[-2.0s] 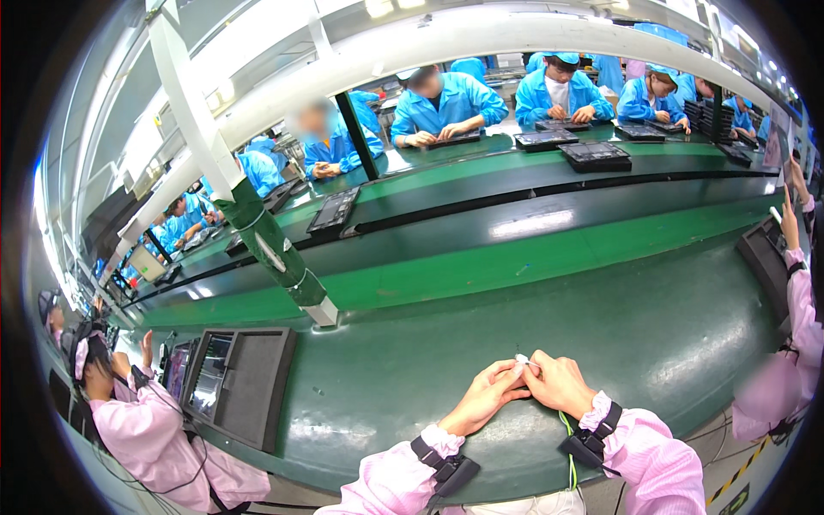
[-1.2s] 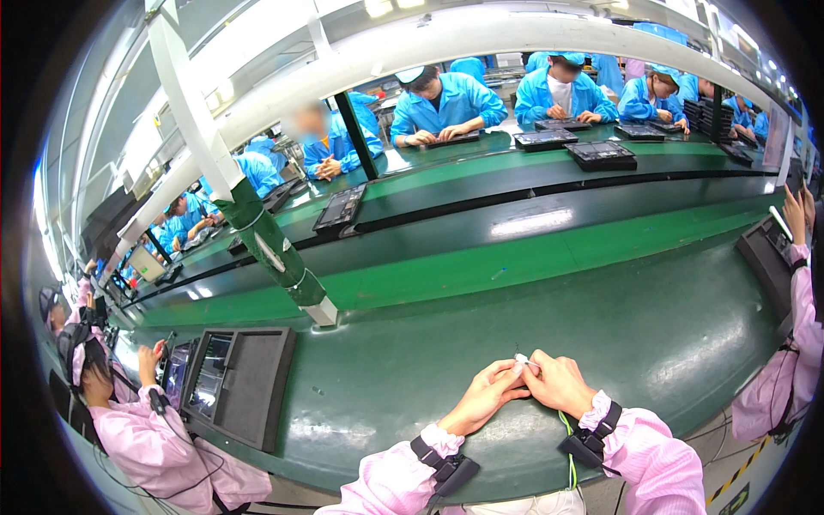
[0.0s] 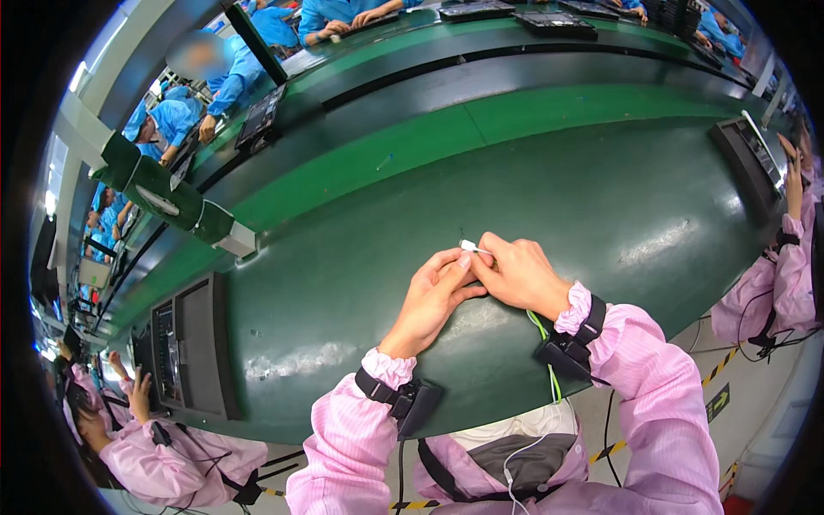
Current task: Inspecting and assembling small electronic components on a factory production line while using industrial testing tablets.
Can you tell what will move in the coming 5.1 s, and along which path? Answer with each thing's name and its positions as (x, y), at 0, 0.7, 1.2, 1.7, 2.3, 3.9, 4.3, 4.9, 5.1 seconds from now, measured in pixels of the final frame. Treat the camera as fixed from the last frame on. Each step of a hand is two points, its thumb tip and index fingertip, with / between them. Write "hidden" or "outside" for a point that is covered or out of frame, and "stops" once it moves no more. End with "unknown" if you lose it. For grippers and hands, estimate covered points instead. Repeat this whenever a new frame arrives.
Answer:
left hand: (462, 258)/(474, 251) (423, 382)/(407, 307) (287, 369)/(288, 332) (211, 355)/(214, 332) (175, 303)/(179, 287) unknown

